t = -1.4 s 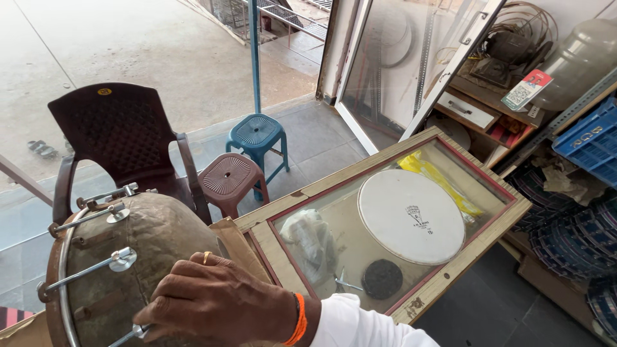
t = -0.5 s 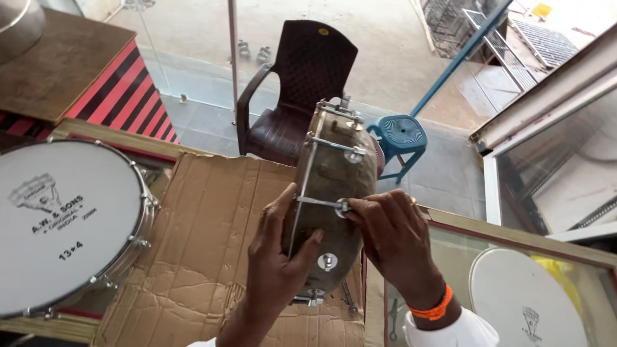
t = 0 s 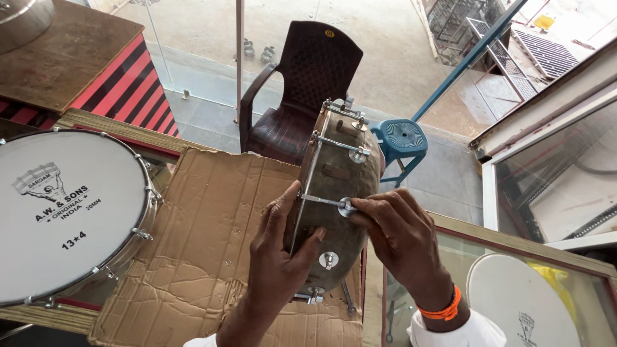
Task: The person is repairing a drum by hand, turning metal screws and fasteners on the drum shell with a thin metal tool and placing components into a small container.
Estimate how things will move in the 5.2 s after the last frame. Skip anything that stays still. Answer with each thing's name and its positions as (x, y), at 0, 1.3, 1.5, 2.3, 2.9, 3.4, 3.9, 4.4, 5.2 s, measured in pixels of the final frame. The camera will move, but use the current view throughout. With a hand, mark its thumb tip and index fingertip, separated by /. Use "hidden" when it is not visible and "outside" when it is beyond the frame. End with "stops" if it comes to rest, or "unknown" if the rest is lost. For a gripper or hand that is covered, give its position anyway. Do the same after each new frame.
brown metal bowl-shaped drum: (335, 198) (343, 196) (343, 196) (348, 194) (339, 221) (342, 217) (349, 215) (328, 193) (346, 208)
silver hooked tension rod: (425, 312) (425, 312) (425, 312) (425, 312) (425, 312) (425, 312) (425, 312) (425, 312) (404, 273)
left hand: (320, 232)/(294, 184) (328, 238)/(304, 188) (326, 238)/(304, 190) (319, 241)/(302, 190) (280, 206)/(286, 189) (316, 261)/(308, 255) (325, 251)/(320, 250) (301, 225)/(291, 238) (329, 225)/(324, 237)
right hand: (354, 218)/(356, 201) (357, 222)/(363, 207) (358, 219)/(364, 207) (362, 223)/(374, 218) (365, 176)/(367, 172) (367, 177)/(372, 173) (429, 221)/(438, 207) (441, 335)/(448, 332) (423, 277)/(420, 272)

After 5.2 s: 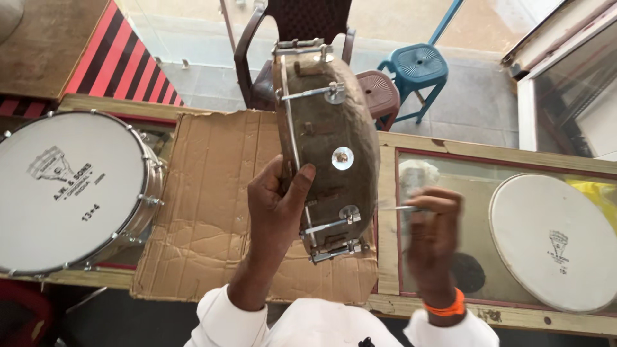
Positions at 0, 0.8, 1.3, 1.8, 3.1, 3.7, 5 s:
brown metal bowl-shaped drum: (326, 149) (314, 140) (327, 144) (327, 146) (316, 143) (313, 144) (309, 146)
silver hooked tension rod: (399, 208) (300, 191) (282, 188) (283, 192) (311, 187) (309, 184) (304, 190)
left hand: (309, 170)/(307, 182) (264, 204)/(266, 193) (251, 197)/(253, 187) (251, 197)/(253, 188) (280, 196)/(281, 185) (277, 197)/(278, 188) (271, 202)/(272, 193)
right hand: (418, 209)/(415, 205) (317, 185)/(322, 160) (325, 190)/(349, 143) (323, 194)/(345, 147) (313, 191)/(323, 165) (309, 197)/(325, 153) (307, 201)/(321, 157)

